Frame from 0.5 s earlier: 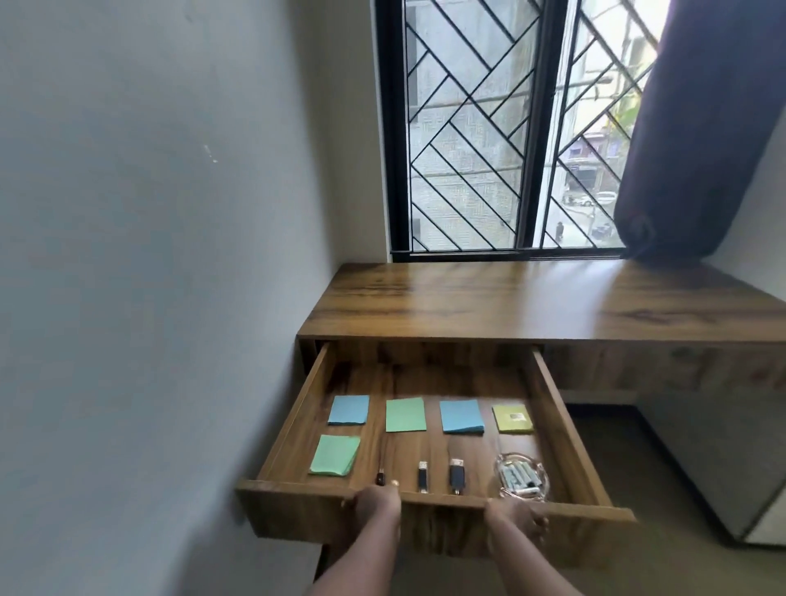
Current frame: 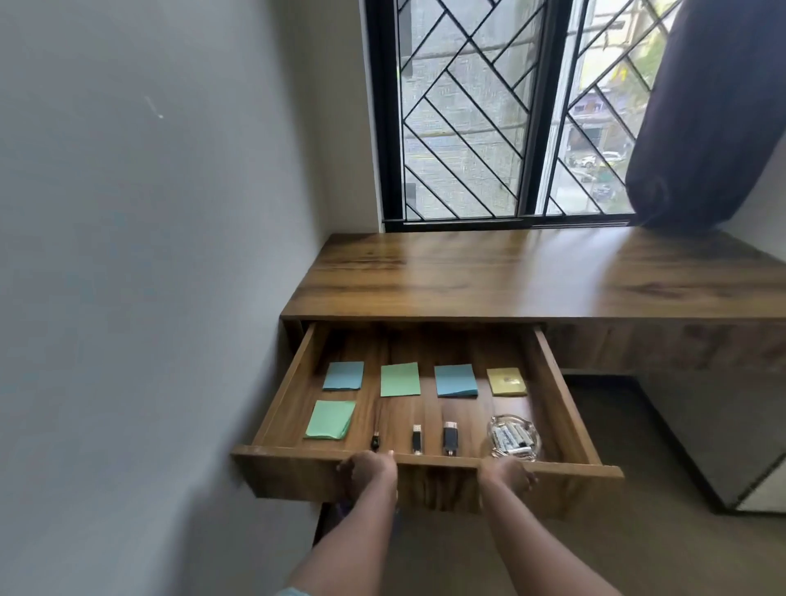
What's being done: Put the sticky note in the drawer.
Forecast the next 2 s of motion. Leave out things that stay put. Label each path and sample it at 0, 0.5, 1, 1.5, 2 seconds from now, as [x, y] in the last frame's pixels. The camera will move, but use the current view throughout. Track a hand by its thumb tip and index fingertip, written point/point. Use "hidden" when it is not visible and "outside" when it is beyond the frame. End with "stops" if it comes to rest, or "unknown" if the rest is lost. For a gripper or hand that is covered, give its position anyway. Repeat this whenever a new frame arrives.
wooden desk drawer: [432, 477] [430, 408] [427, 367] [431, 340] [433, 336]
left hand: [391, 454]/[365, 462] [398, 392]/[373, 402] [400, 355]/[367, 362] [405, 310]/[383, 340] [415, 307]/[388, 333]
right hand: [496, 462]/[521, 481] [477, 389]/[508, 408] [470, 356]/[493, 364] [469, 306]/[497, 339] [460, 306]/[482, 327]

